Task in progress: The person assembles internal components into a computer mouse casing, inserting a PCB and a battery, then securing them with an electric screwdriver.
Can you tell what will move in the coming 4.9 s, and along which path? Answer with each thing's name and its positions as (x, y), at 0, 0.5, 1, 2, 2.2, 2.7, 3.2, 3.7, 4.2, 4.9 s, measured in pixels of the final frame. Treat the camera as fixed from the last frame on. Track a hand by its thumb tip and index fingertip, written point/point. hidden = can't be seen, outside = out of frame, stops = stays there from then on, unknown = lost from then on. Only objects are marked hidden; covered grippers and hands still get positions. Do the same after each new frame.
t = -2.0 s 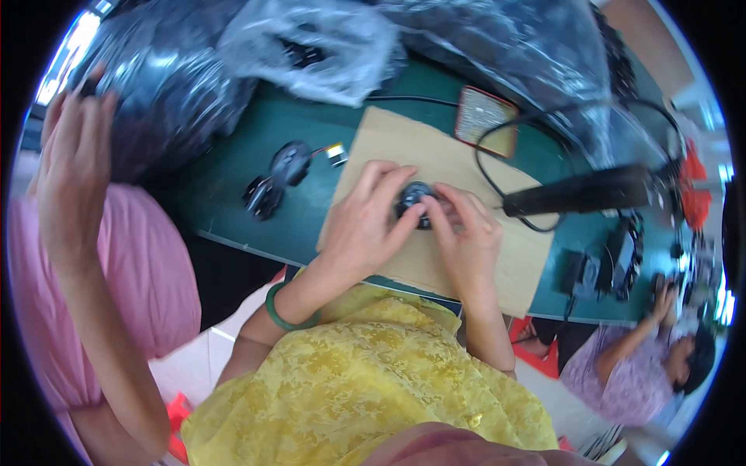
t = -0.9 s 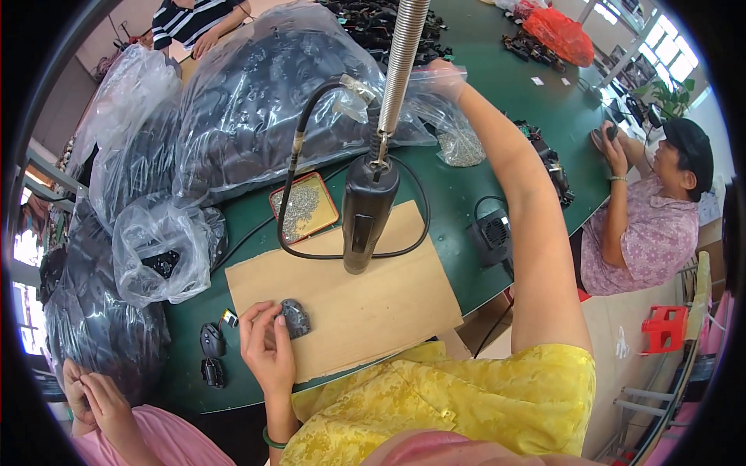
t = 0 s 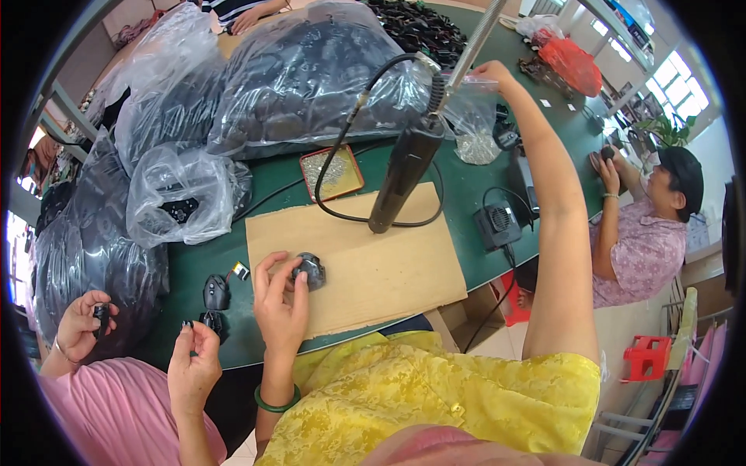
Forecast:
clear zip bag of screws: (473, 126) (500, 135) (447, 171) stops
black mouse assembly with PCB and battery: hidden hidden hidden (414, 323) (391, 321) (351, 285) (334, 288) (348, 293) (371, 269) (514, 200)
left hand: (301, 276)/(298, 263) (307, 262)/(303, 250) (310, 262)/(306, 253) (274, 296)/(261, 277) (240, 296)/(228, 284) (341, 304)/(328, 270) (314, 295)/(309, 270) (328, 313)/(320, 282) (314, 264)/(300, 250) (325, 263)/(305, 241)
right hand: (465, 82)/(471, 83) (517, 96)/(518, 87) (528, 71)/(526, 74) (483, 271)/(426, 296) (449, 254)/(388, 291) (374, 254)/(354, 248) (356, 282)/(348, 259) (362, 285)/(361, 253) (369, 256)/(371, 235) (518, 187)/(523, 175)

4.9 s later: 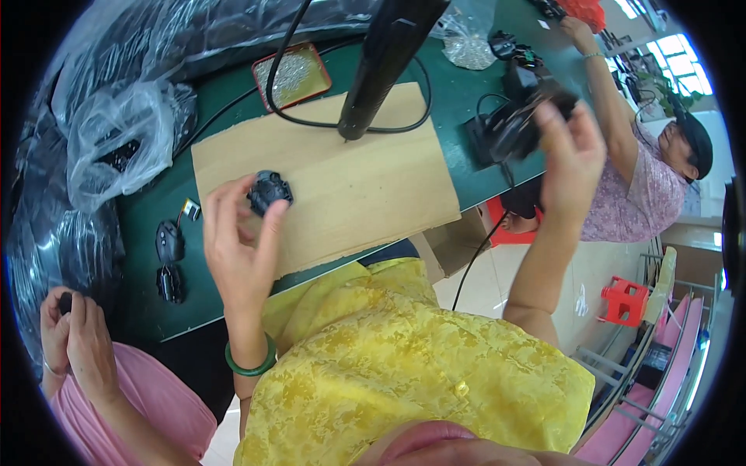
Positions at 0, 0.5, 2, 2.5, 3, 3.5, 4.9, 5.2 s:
black mouse assembly with PCB and battery: (530, 120) (517, 47) (504, 48) (504, 48) hidden hidden hidden hidden
black mouse assembly with PCB and battery: hidden hidden outside outside (423, 204) (310, 209) (297, 223) (291, 210)
left hand: (281, 204)/(253, 179) (268, 190)/(247, 173) (252, 195)/(242, 184) (253, 189)/(243, 178) (386, 262)/(341, 188) (310, 251)/(299, 209) (286, 220)/(282, 190) (289, 235)/(258, 187)
right hand: (539, 106)/(544, 92) (527, 38)/(527, 28) outside outside (439, 159)/(413, 153) (326, 220)/(322, 185) (310, 229)/(290, 197) (313, 222)/(301, 193)

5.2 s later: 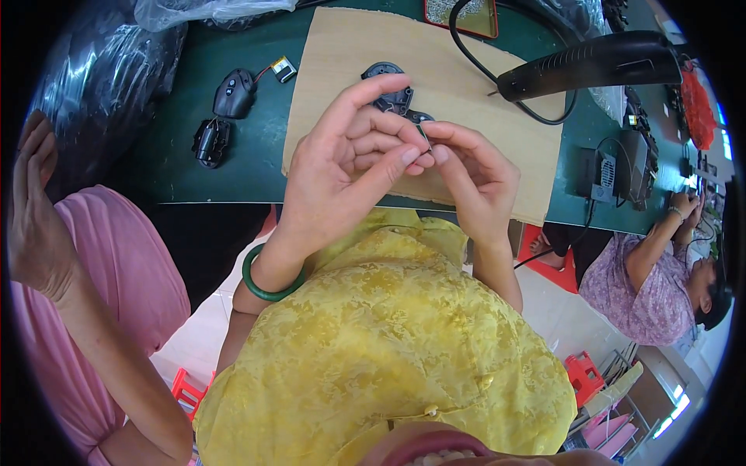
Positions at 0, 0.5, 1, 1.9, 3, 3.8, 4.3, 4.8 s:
black mouse shell cover: (387, 89) (387, 89) (387, 89) (390, 83) (405, 104) (408, 106) (409, 113) (412, 117)
black mouse assembly with PCB and battery: (420, 128) (413, 142) (419, 138) (443, 180) (415, 162) (410, 163) (406, 172) (397, 174)
left hand: (411, 154)/(402, 82) (401, 150)/(405, 131) (402, 156)/(400, 148) (378, 84)/(374, 69) (397, 128)/(410, 102) (400, 136)/(412, 101) (399, 139)/(407, 95) (399, 144)/(405, 91)
right hand: (430, 154)/(433, 117) (429, 153)/(426, 119) (432, 148)/(441, 117) (452, 148)/(450, 125) (423, 118)/(431, 106) (420, 118)/(428, 109) (417, 121)/(425, 114) unknown

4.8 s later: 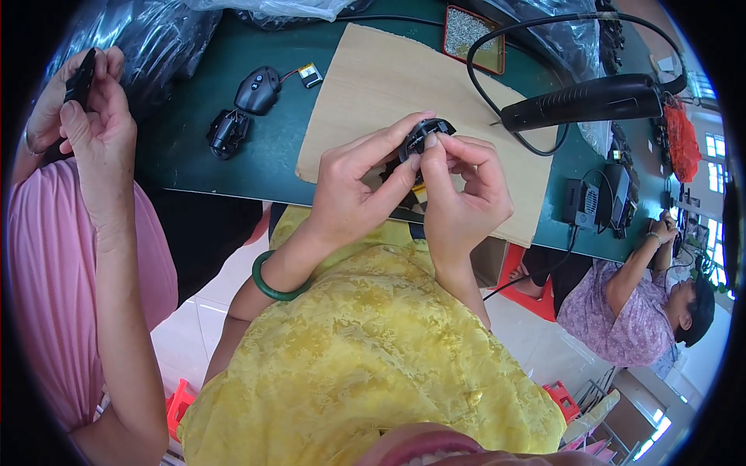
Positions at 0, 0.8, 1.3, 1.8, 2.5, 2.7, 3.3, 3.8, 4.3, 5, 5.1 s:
black mouse shell cover: (427, 136) (428, 147) (420, 145) (423, 158) (410, 138) (410, 147) (411, 141) (411, 146) (411, 147) (409, 153) (407, 154)
black mouse assembly with PCB and battery: (408, 186) (410, 195) (405, 202) (409, 202) (404, 191) (408, 198) (408, 196) (407, 199) stops
left hand: (412, 159)/(424, 112) (409, 170)/(420, 123) (407, 156)/(413, 131) (415, 160)/(418, 150) (398, 148)/(412, 132) (399, 163)/(414, 137) (394, 162)/(406, 128) (398, 168)/(409, 129) (394, 168)/(411, 128) (392, 168)/(418, 130) (390, 170)/(417, 132)

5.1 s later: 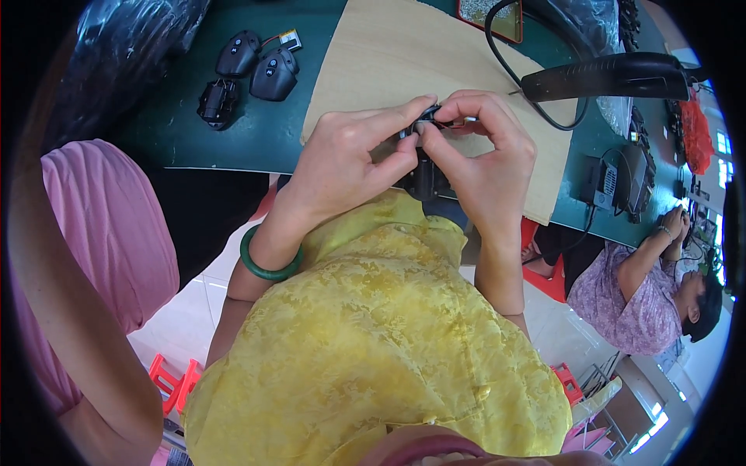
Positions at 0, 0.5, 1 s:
black mouse shell cover: (425, 121) (428, 116) (412, 106)
left hand: (406, 138)/(435, 97) (403, 131)/(426, 95) (399, 115)/(408, 92)

